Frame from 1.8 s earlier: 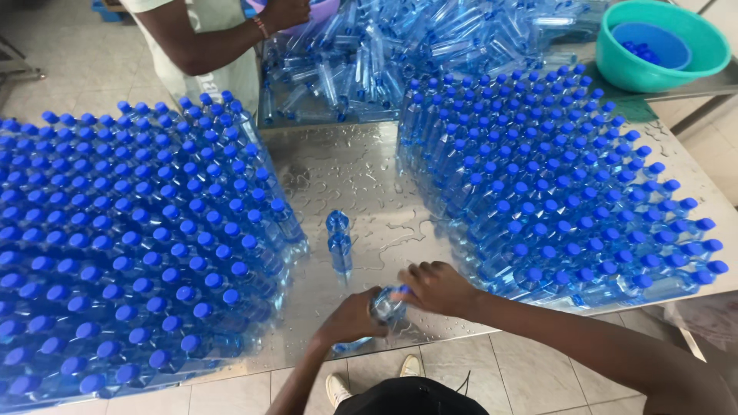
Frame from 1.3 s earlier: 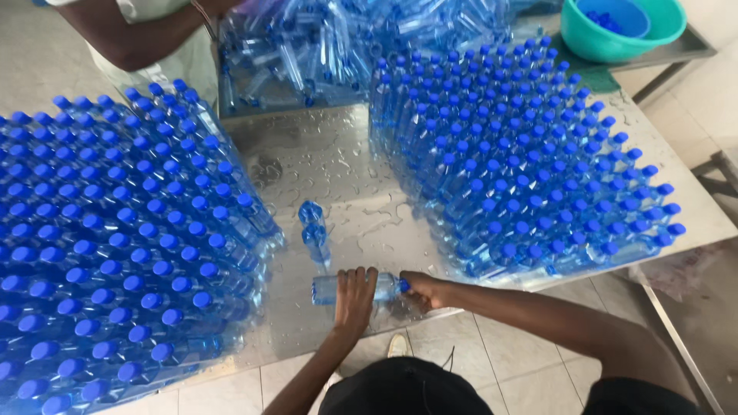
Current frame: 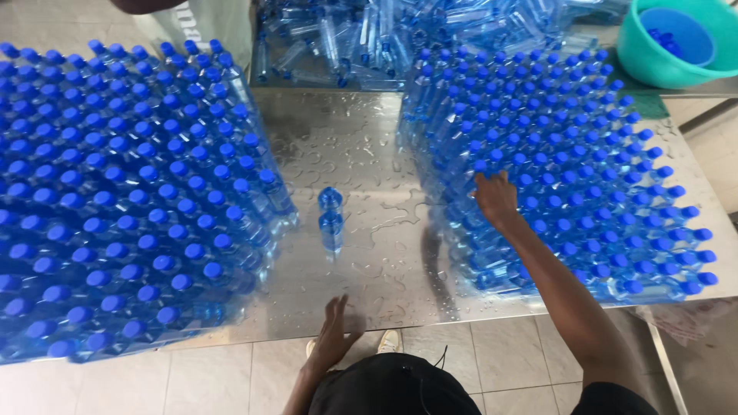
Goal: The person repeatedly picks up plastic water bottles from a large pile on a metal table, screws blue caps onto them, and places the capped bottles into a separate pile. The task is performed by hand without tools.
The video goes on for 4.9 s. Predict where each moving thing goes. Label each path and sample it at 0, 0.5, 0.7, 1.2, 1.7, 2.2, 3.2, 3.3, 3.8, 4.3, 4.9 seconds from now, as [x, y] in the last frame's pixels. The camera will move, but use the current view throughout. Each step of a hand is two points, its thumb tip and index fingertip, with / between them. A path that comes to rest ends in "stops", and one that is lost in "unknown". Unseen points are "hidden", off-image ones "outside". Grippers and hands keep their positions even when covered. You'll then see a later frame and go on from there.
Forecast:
clear water bottle with blue cap: [231, 280] [231, 280] [231, 280] [237, 286] [297, 301] [291, 302] [310, 299] [312, 296] [320, 305] [342, 301] [351, 335]
left hand: [365, 330]/[346, 295] [291, 354]/[278, 328] [271, 351]/[259, 329] [260, 330]/[242, 310] [328, 314]/[290, 276] [323, 300]/[302, 281] [318, 301]/[314, 283] [324, 306]/[318, 281] [339, 316]/[338, 282] [357, 317]/[353, 283] [369, 358]/[382, 313]
right hand: [474, 193]/[478, 181] [287, 251]/[281, 226] [281, 250]/[272, 226] [235, 295]/[255, 268] [311, 294]/[307, 275] [290, 286]/[281, 286] [377, 289]/[370, 282] [366, 285]/[363, 271] [354, 295]/[349, 273] [377, 290]/[375, 274] [381, 338]/[392, 307]

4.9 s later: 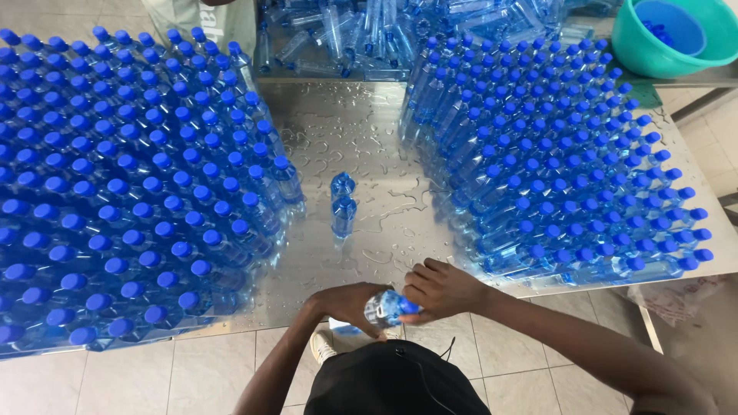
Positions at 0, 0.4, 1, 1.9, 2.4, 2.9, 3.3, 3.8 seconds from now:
clear water bottle with blue cap: [372, 314] [384, 298] [395, 280] [444, 237] [449, 227] hidden hidden hidden
clear water bottle with blue cap: [254, 241] [254, 241] [254, 241] [254, 241] [254, 241] [253, 239] [293, 264] [334, 281]
left hand: [390, 336]/[397, 295] [404, 318]/[408, 281] [404, 285]/[407, 263] [454, 265]/[430, 217] [362, 331]/[342, 300] [294, 348]/[279, 323] [299, 348]/[285, 322] [313, 330]/[301, 306]
right hand: [400, 317]/[409, 288] [411, 297]/[424, 283] [433, 258]/[444, 279] [457, 229]/[460, 218] [435, 245]/[436, 232] [247, 254]/[265, 224] [280, 280]/[298, 243] [326, 276]/[326, 275]

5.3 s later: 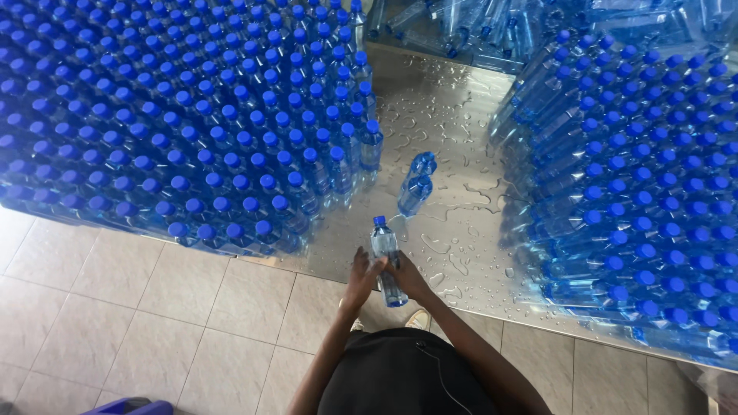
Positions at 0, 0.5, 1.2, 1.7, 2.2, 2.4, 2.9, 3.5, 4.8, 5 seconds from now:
clear water bottle with blue cap: [389, 262] [384, 265] [417, 295] [451, 311] [476, 304] [468, 298] [503, 266] [531, 247] hidden hidden
clear water bottle with blue cap: [340, 175] [340, 175] [340, 175] [340, 175] [340, 175] [340, 175] [340, 175] [340, 175] [390, 236] [408, 252]
left hand: [382, 256]/[362, 246] [401, 285]/[390, 253] [431, 318]/[435, 282] [463, 334]/[475, 316] [494, 331]/[495, 312] [492, 314]/[485, 285] [520, 290]/[515, 249] [407, 302]/[404, 265] [407, 255]/[395, 226] [412, 269]/[410, 235]
right hand: [376, 256]/[383, 255] [404, 271]/[398, 244] [438, 306]/[458, 281] [483, 325]/[497, 300] [513, 321]/[527, 302] [515, 285]/[525, 301] [528, 269]/[534, 256] [515, 245]/[521, 233] [400, 245]/[397, 229] [419, 243]/[441, 259]

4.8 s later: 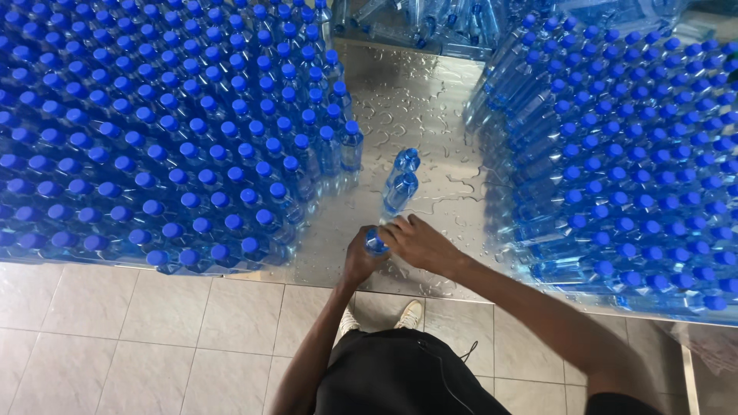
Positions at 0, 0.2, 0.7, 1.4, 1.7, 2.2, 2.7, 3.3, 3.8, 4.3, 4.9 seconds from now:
clear water bottle with blue cap: [376, 241] [396, 255] [415, 259] [436, 284] [443, 303] [456, 271] [513, 259] hidden hidden hidden hidden
clear water bottle with blue cap: [351, 150] [351, 150] [351, 150] [351, 150] [351, 150] [351, 150] [351, 150] [351, 150] [351, 156] [369, 257] [397, 258]
left hand: [394, 256]/[379, 228] [401, 269]/[396, 237] [424, 274]/[425, 240] [442, 306]/[450, 269] [437, 332]/[468, 302] [450, 283]/[467, 265] [503, 289]/[501, 235] [374, 298]/[361, 268] [333, 318]/[318, 289] [387, 280]/[356, 228] [410, 271]/[406, 244]
right hand: [388, 249]/[383, 233] [407, 245]/[429, 258] [447, 265]/[452, 248] [472, 252]/[486, 282] [476, 318]/[492, 291] [494, 271]/[513, 295] [528, 263]/[536, 251] [434, 253]/[430, 236] [341, 169]/[358, 147] [386, 285]/[392, 241] [417, 256]/[442, 267]

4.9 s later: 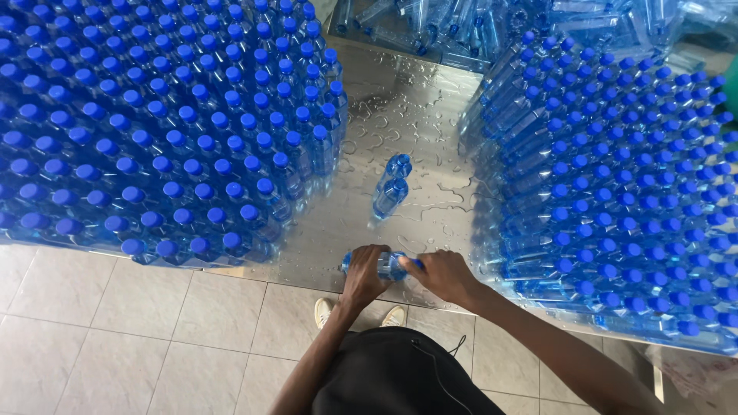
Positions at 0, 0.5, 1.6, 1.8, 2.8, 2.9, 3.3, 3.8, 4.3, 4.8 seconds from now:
clear water bottle with blue cap: [381, 265] [403, 287] [418, 294] [423, 302] [492, 217] [491, 187] [513, 126] hidden hidden hidden
clear water bottle with blue cap: [322, 156] [322, 156] [322, 156] [322, 156] [322, 156] [322, 156] [322, 156] [322, 156] [330, 193] [353, 241]
left hand: [394, 278]/[391, 251] [404, 301]/[414, 270] [421, 316]/[437, 288] [435, 319]/[442, 292] [459, 271]/[438, 229] [418, 274]/[393, 241] [331, 322]/[304, 305] [296, 305]/[273, 284] [312, 301]/[298, 275] [379, 258]/[353, 223]
right hand: [402, 264]/[426, 276] [427, 302]/[435, 280] [450, 295]/[462, 283] [464, 288]/[475, 300] [498, 207]/[505, 200] [500, 174]/[509, 168] [523, 121]/[531, 102] [314, 177]/[330, 144] [323, 206]/[337, 184] [370, 254]/[358, 230]

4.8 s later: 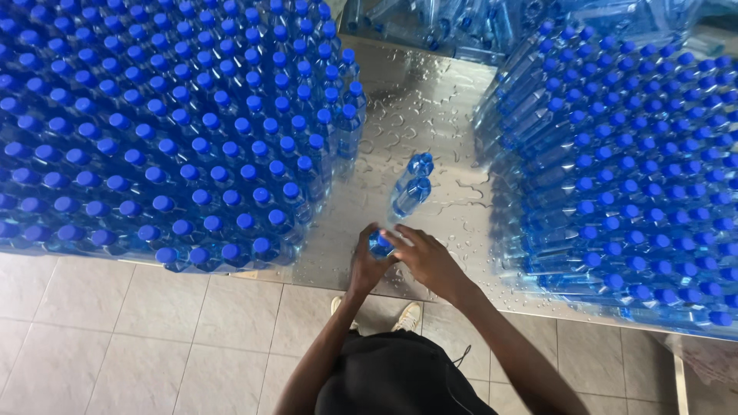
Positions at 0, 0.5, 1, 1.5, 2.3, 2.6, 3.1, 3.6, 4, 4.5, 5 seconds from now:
clear water bottle with blue cap: [379, 243] [376, 250] [381, 257] [407, 269] [394, 297] [394, 318] [441, 280] [471, 245] [508, 169] hidden hidden
left hand: [405, 259]/[376, 225] [385, 256]/[379, 240] [390, 264]/[384, 246] [414, 287]/[418, 253] [409, 323]/[420, 272] [410, 349]/[432, 310] [449, 303]/[457, 268] [483, 259]/[479, 227] [449, 266]/[436, 221] [381, 307]/[362, 271] [336, 316]/[318, 277]
right hand: [398, 255]/[386, 231] [464, 257]/[463, 240] [465, 272]/[461, 254] [436, 272]/[453, 271] [422, 288]/[437, 279] [447, 315]/[449, 309] [482, 270]/[490, 272] [497, 236]/[500, 226] [521, 156]/[528, 147] [422, 183]/[417, 176] [310, 195]/[323, 174]

